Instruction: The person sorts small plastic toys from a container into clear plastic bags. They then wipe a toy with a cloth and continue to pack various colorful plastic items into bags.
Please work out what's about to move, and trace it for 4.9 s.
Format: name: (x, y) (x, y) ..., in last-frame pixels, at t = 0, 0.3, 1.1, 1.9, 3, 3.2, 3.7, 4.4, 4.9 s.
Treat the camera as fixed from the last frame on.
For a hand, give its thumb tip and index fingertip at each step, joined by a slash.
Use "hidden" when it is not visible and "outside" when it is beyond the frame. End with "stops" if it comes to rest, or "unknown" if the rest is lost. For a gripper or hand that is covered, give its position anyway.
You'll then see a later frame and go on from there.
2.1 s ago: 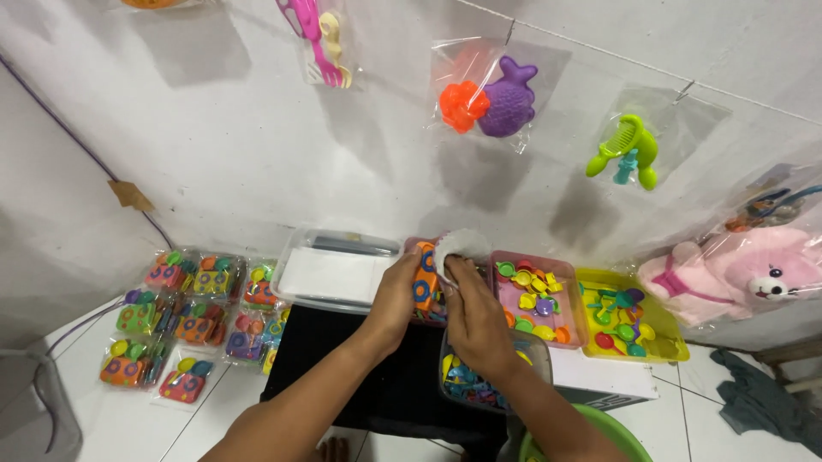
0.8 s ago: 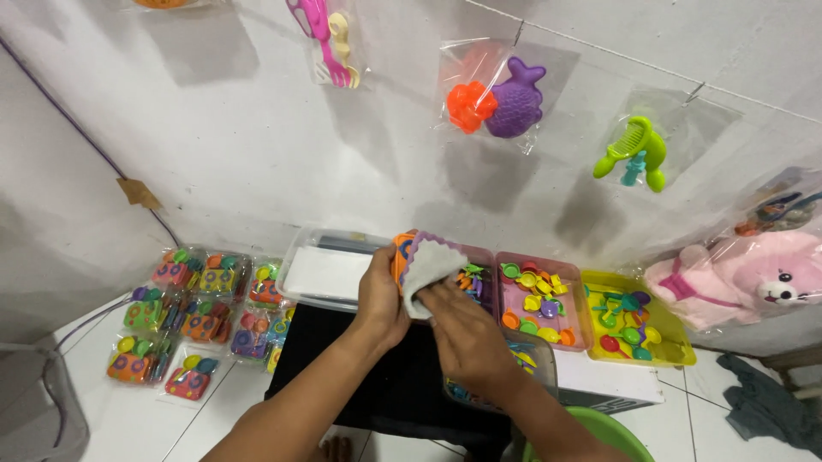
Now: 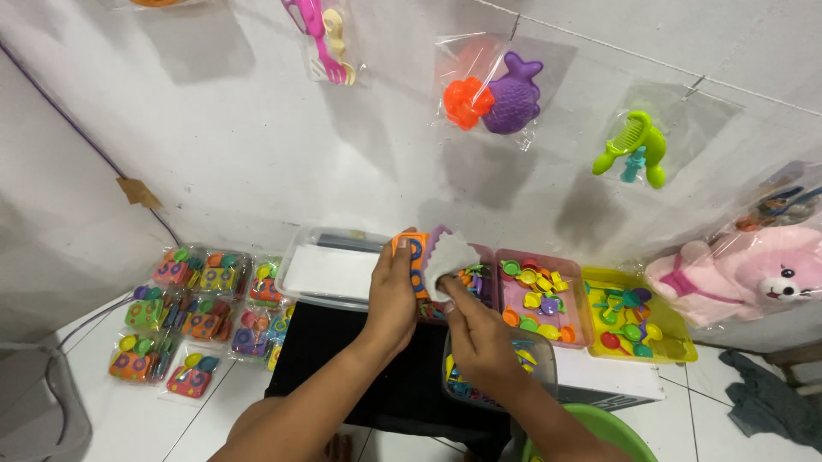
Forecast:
orange toy stove: (412, 263) (428, 271) (442, 272) (428, 279) (437, 291) (436, 289) (445, 283) (436, 278) (435, 304)
purple and grey cloth: (447, 259) (463, 254) (465, 270) (463, 252) (450, 254) (436, 252) (451, 271) (470, 246) (457, 259)
left hand: (404, 245)/(422, 235) (424, 258)/(440, 245) (459, 279)/(461, 279) (436, 289)/(438, 278) (440, 308)/(431, 308) (435, 305)/(432, 301) (440, 303)/(445, 290) (447, 293)/(449, 283) (452, 309)/(455, 303)
right hand: (450, 313)/(443, 283) (455, 303)/(456, 274) (487, 288)/(477, 262) (460, 305)/(446, 272) (464, 308)/(448, 272) (462, 306)/(449, 272) (478, 292)/(460, 276) (466, 304)/(454, 276) (458, 313)/(441, 281)

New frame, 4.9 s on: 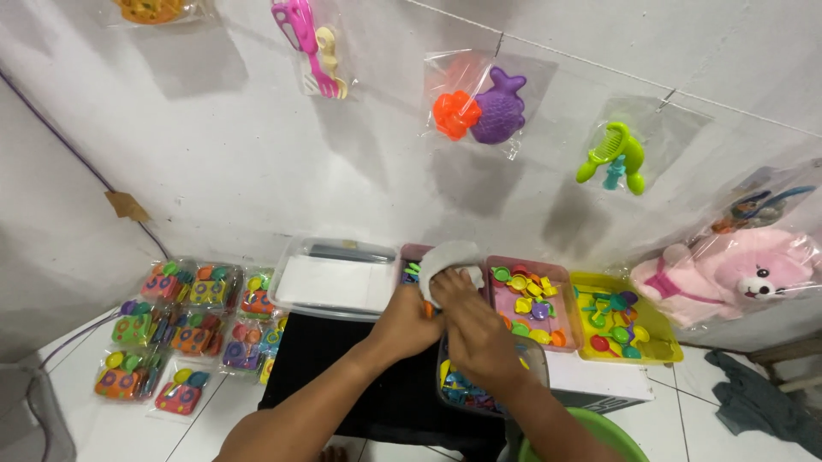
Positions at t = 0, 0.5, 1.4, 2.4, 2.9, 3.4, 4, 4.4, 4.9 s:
orange toy stove: (429, 308) (429, 300) (429, 284) (427, 279) (418, 266) (399, 256) (412, 257) (427, 265) (420, 267)
purple and grey cloth: (450, 263) (445, 263) (443, 259) (458, 269) (452, 276) (438, 272) (456, 270) (464, 271) (458, 251)
left hand: (446, 313)/(449, 306) (395, 248)/(438, 249) (401, 244)/(438, 291) (412, 255)/(432, 284) (402, 254)/(423, 264) (377, 249)/(401, 249) (423, 264)/(421, 245) (442, 281)/(430, 253) (431, 299)/(433, 252)
right hand: (452, 316)/(434, 285) (446, 324)/(421, 291) (463, 293)/(447, 266) (465, 296)/(455, 270) (455, 306)/(444, 276) (445, 315)/(429, 292) (470, 297)/(454, 278) (483, 288)/(467, 269) (455, 298)/(430, 281)

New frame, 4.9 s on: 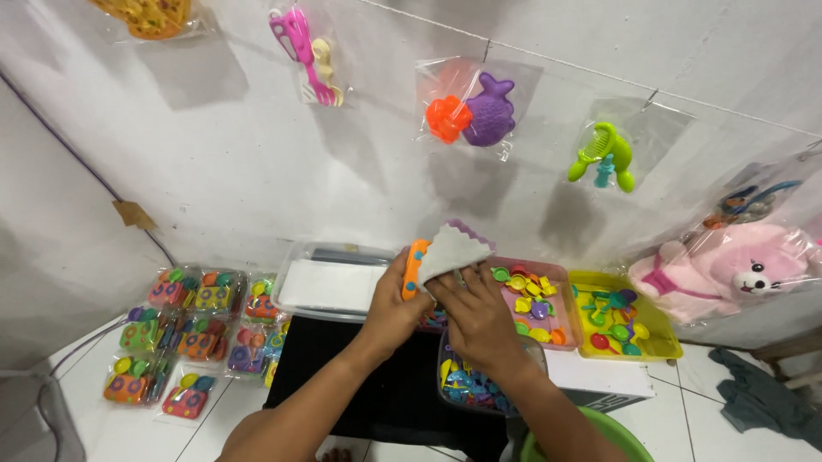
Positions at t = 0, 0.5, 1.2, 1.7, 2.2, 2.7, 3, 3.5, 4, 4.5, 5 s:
orange toy stove: (415, 269) (414, 269) (419, 284) (421, 292) (424, 300) (432, 285) (427, 266) (400, 257) (397, 255) (425, 277) (400, 325)
purple and grey cloth: (452, 253) (448, 254) (446, 254) (434, 261) (447, 251) (463, 249) (452, 281) (441, 270) (440, 267) (459, 266) (515, 295)
left hand: (426, 301)/(427, 255) (399, 259)/(416, 245) (404, 267)/(430, 262) (382, 254)/(424, 254) (407, 260)/(434, 263) (421, 261)/(445, 277) (412, 255)/(424, 246) (386, 252)/(381, 227) (382, 252)/(380, 227) (411, 259)/(420, 242) (401, 311)/(405, 310)
right hand: (450, 299)/(424, 283) (445, 298)/(423, 278) (443, 309)/(425, 271) (436, 322)/(414, 290) (446, 311)/(427, 276) (461, 290)/(443, 264) (459, 293)/(446, 269) (442, 312)/(432, 284) (428, 318)/(421, 283) (453, 295)/(440, 268) (548, 268)/(535, 258)

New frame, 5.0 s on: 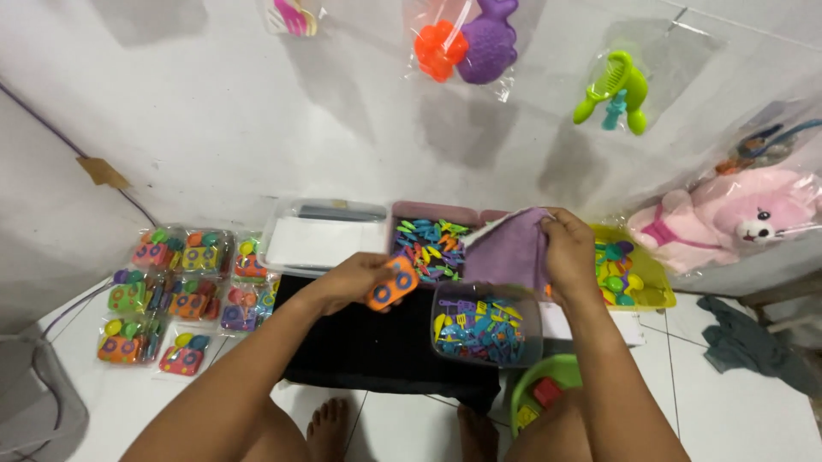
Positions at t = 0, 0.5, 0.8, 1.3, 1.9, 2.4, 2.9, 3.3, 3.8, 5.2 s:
orange toy stove: (392, 284) (381, 334) (386, 328) stops
purple and grey cloth: (511, 250) (504, 261) (486, 245) (454, 251) (452, 247) (447, 240) (460, 240) (449, 247) (440, 248) (440, 255)
teal toy frying pan: hidden hidden hidden hidden hidden (573, 255) (537, 226) (467, 232) (444, 223) (459, 251)
left hand: (393, 269)/(397, 268) (389, 329)/(392, 322) (410, 302)/(395, 310) (389, 195)/(450, 206) (428, 223)/(448, 226) (423, 215)/(442, 220) (442, 206)/(455, 216) (437, 256)/(411, 256) (445, 230)/(430, 206) (445, 266)/(451, 239)
right hand: (547, 221)/(533, 212) (535, 225)/(530, 236) (511, 221)/(501, 233) (487, 234)/(489, 247) (583, 258)/(584, 252) (585, 248)/(587, 243) (546, 221)/(545, 212) (472, 222)/(474, 221) (487, 226)/(476, 222) (461, 240)/(463, 245)

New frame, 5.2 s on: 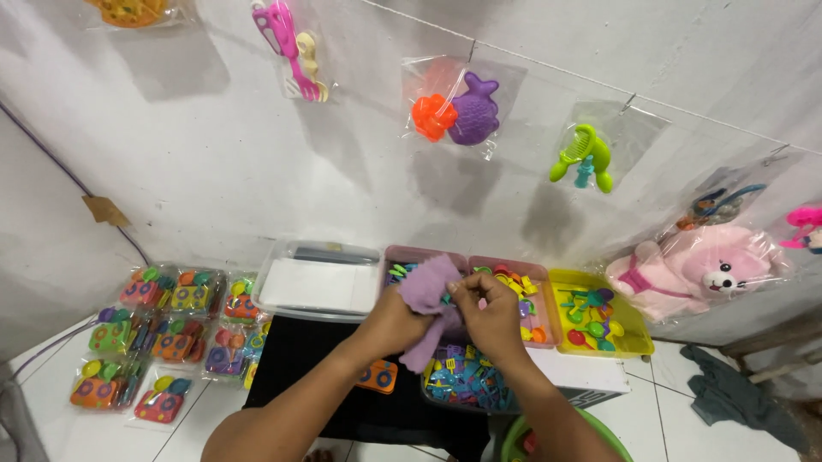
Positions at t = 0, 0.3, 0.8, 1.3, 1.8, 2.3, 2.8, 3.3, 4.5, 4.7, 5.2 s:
purple and grey cloth: (430, 302) (432, 300) (424, 289) (430, 318) (417, 288) (426, 308) (425, 305) (425, 292) (370, 292) (381, 295) (389, 293)
teal toy frying pan: (448, 298) (437, 273) (434, 273) (456, 313) (457, 282) (448, 293) (440, 287) hidden (383, 341) stops
left hand: (436, 313)/(441, 286) (435, 301)/(449, 286) (435, 301)/(441, 280) (427, 309)/(429, 287) (425, 294)/(422, 274) (442, 310)/(442, 305) (439, 298)/(440, 293) (437, 291)/(434, 278) (345, 260)/(351, 265) (350, 262)/(354, 271) (355, 265)/(366, 272)
right hand: (450, 287)/(453, 292) (450, 283)/(447, 280) (446, 292)/(447, 292) (461, 318)/(472, 320) (461, 293)/(463, 279) (449, 302)/(444, 289) (446, 291)/(438, 287) (448, 284)/(446, 275) (491, 286)/(490, 284) (510, 296)/(504, 291) (502, 292)/(506, 286)

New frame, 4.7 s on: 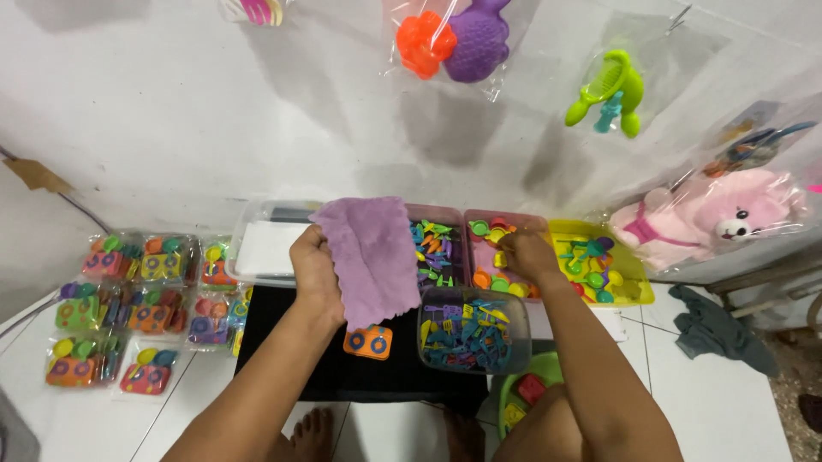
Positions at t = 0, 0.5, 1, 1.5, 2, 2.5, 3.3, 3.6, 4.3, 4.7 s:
purple and grey cloth: (370, 258) (379, 257) (397, 246) (402, 254) (401, 262) (399, 264) (398, 262) (401, 255) (394, 263) (403, 270)
small yellow toy pot: hidden (492, 237) (427, 227) (410, 232) (423, 249) (420, 243) (425, 252) (418, 246) (413, 250) (418, 242)
left hand: (333, 222)/(339, 233) (340, 226)/(352, 233) (386, 229)/(400, 231) (398, 243)/(410, 246) (416, 257)/(409, 240) (410, 255)/(406, 232) (405, 252)/(409, 246) (413, 253)/(411, 241) (412, 253)/(408, 231) (409, 250)/(413, 241)
right hand: (507, 252)/(501, 246) (499, 247)/(503, 241) (440, 222)/(440, 221) (419, 245)/(404, 230) (421, 265)/(421, 240) (419, 264)/(422, 235) (420, 260)/(423, 234) (416, 264)/(419, 244) (413, 266)/(409, 249) (419, 261)/(420, 250)

